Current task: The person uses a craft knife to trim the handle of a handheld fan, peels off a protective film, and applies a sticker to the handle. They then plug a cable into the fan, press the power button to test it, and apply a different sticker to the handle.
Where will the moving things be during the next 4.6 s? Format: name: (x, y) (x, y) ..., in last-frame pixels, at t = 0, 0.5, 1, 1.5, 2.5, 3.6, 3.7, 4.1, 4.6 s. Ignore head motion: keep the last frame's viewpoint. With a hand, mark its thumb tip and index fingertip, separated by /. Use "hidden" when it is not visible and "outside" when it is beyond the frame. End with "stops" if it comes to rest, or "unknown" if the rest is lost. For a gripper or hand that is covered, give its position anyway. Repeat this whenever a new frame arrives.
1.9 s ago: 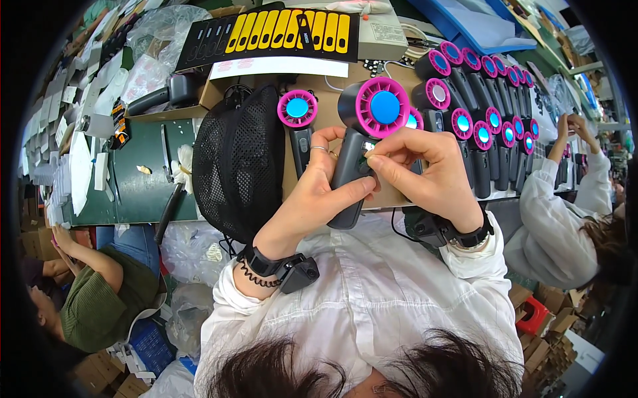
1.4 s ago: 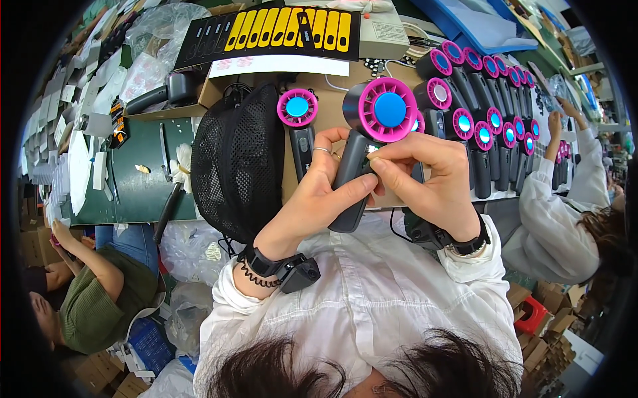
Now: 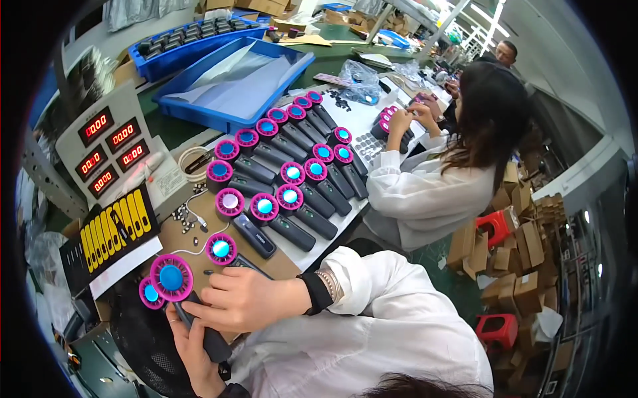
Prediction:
dark grey handheld fan with pink head: (186, 304) (190, 305) (201, 297) (201, 297) (161, 301) (165, 312) (163, 311) stops
left hand: (199, 319)/(178, 295) (205, 321)/(183, 297) (213, 317)/(193, 291) (207, 315)/(196, 292) (149, 309)/(164, 295) (152, 323)/(168, 309) (152, 323)/(167, 309) (153, 334)/(153, 308) (155, 333)/(154, 307)
right hand: (215, 315)/(190, 302) (220, 319)/(200, 306) (224, 302)/(202, 300) (225, 301)/(203, 305) (188, 297)/(170, 288) (191, 319)/(171, 307) (193, 323)/(172, 308) (206, 342)/(179, 318) (202, 345)/(178, 322)

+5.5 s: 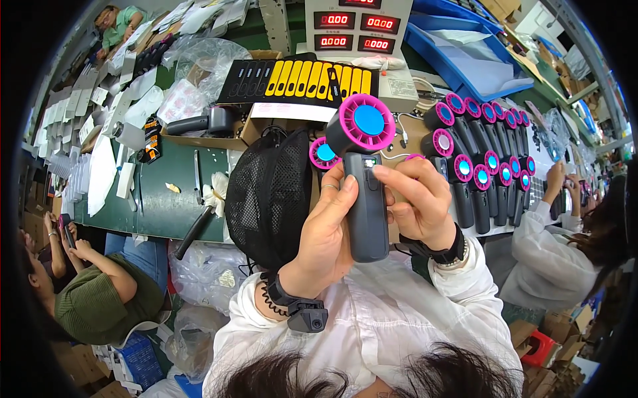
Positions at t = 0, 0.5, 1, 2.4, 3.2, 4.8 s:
dark grey handheld fan with pink head: (363, 169) (287, 175) (284, 167) hidden (276, 172) (294, 80)
left hand: (343, 175)/(359, 162) (270, 177)/(301, 161) (266, 171)/(294, 156) unknown
right hand: (394, 205)/(383, 168) (402, 149)/(398, 134) (335, 86)/(346, 78) (330, 82)/(343, 75) (326, 85)/(339, 81) (326, 96)/(337, 80)

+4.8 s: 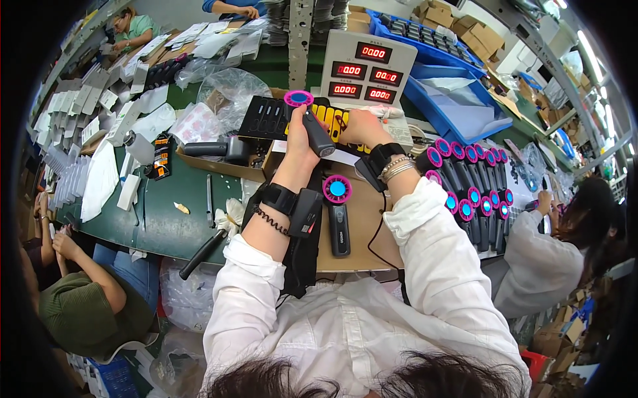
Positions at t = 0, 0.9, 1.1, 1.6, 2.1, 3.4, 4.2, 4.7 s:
dark grey handheld fan with pink head: (310, 121) (302, 138) (313, 180) (333, 199) (331, 200) (325, 202) stops
black MINISO panel sticker: hidden (380, 155) (384, 191) (362, 222) (353, 221) (349, 228) stops
left hand: (302, 103)/(312, 113) (284, 123)/(313, 128) (288, 170)/(328, 166) (309, 198)/(344, 188) (309, 204)/(340, 188) (301, 214)/(339, 189) (298, 215)/(338, 190) unknown
right hand: (338, 139)/(347, 126) (389, 164)/(371, 150) (392, 207)/(379, 181) (383, 243)/(376, 227) (371, 239)/(363, 224) (366, 245)/(363, 229) (363, 244)/(359, 228) (362, 243)/(358, 229)

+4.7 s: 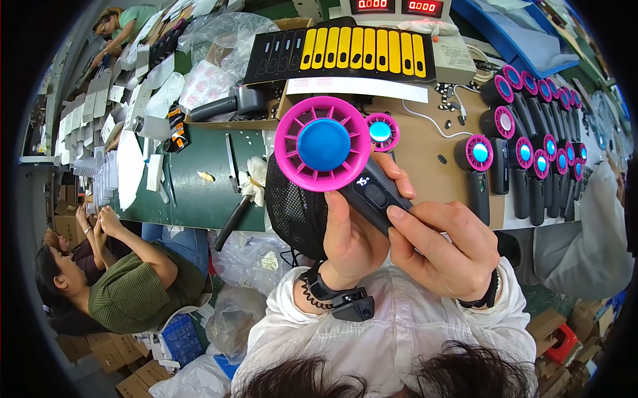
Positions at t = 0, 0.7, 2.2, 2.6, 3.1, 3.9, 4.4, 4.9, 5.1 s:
dark grey handheld fan with pink head: (348, 170) (350, 169) (343, 167) (339, 164) (331, 163) stops
black MINISO panel sticker: (385, 204) (383, 202) (375, 198) (370, 193) stops
right hand: (409, 226)/(400, 213) (407, 223)/(396, 211) (395, 219)/(385, 207) (391, 220)/(384, 200) (394, 227)/(383, 208) stops

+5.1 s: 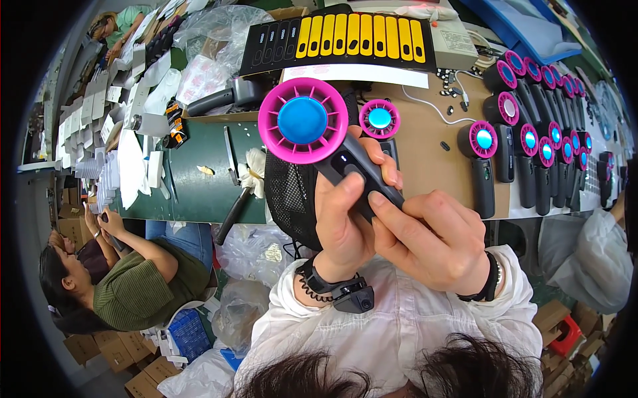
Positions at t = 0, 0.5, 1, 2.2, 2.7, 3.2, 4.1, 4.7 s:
dark grey handheld fan with pink head: (330, 148) (330, 146) (326, 149) (329, 152) (333, 149) (343, 146) (329, 149) (318, 155)
left hand: (345, 175)/(355, 131) (372, 177)/(357, 129) (363, 171)/(350, 128) (349, 158)/(355, 135) (372, 165)/(360, 129) (355, 167)/(366, 126) (364, 195)/(350, 118) (361, 217)/(339, 115)

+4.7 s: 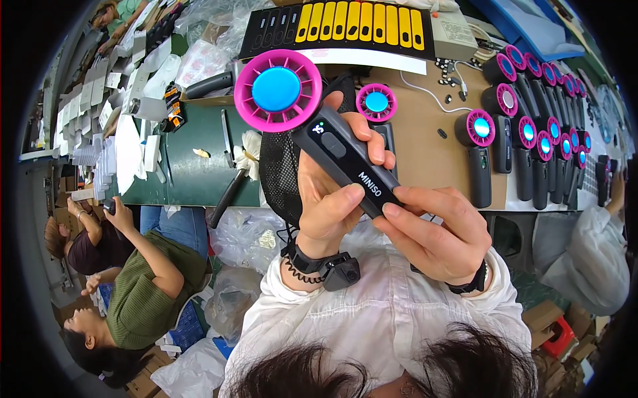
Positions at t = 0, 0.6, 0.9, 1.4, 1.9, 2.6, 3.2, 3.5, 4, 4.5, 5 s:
dark grey handheld fan with pink head: (313, 129) (319, 131) (323, 130) (327, 128) (328, 128) (351, 130) (360, 130) (362, 130) (360, 130) (361, 131) (375, 142)
black MINISO panel sticker: (352, 165) (354, 166) (356, 166) (357, 165) (357, 164) (372, 166) (376, 167) (378, 166) (377, 167) (375, 169) (363, 175)
left hand: (355, 192)/(336, 93) (358, 194)/(341, 94) (354, 200)/(344, 95) (356, 197)/(352, 97) (354, 199)/(354, 95) (329, 178)/(375, 100) (332, 170)/(384, 103) (332, 171)/(386, 103) (331, 174)/(387, 103) (327, 172)/(388, 103) (324, 136)/(409, 116)
right hand: (385, 221)/(395, 209) (382, 224)/(402, 196) (379, 226)/(409, 165) (380, 225)/(408, 153) (379, 225)/(401, 155) (386, 236)/(407, 178) (384, 237)/(392, 191) (385, 236)/(391, 195) (385, 234)/(391, 200) (384, 235)/(401, 182) (366, 254)/(401, 177)

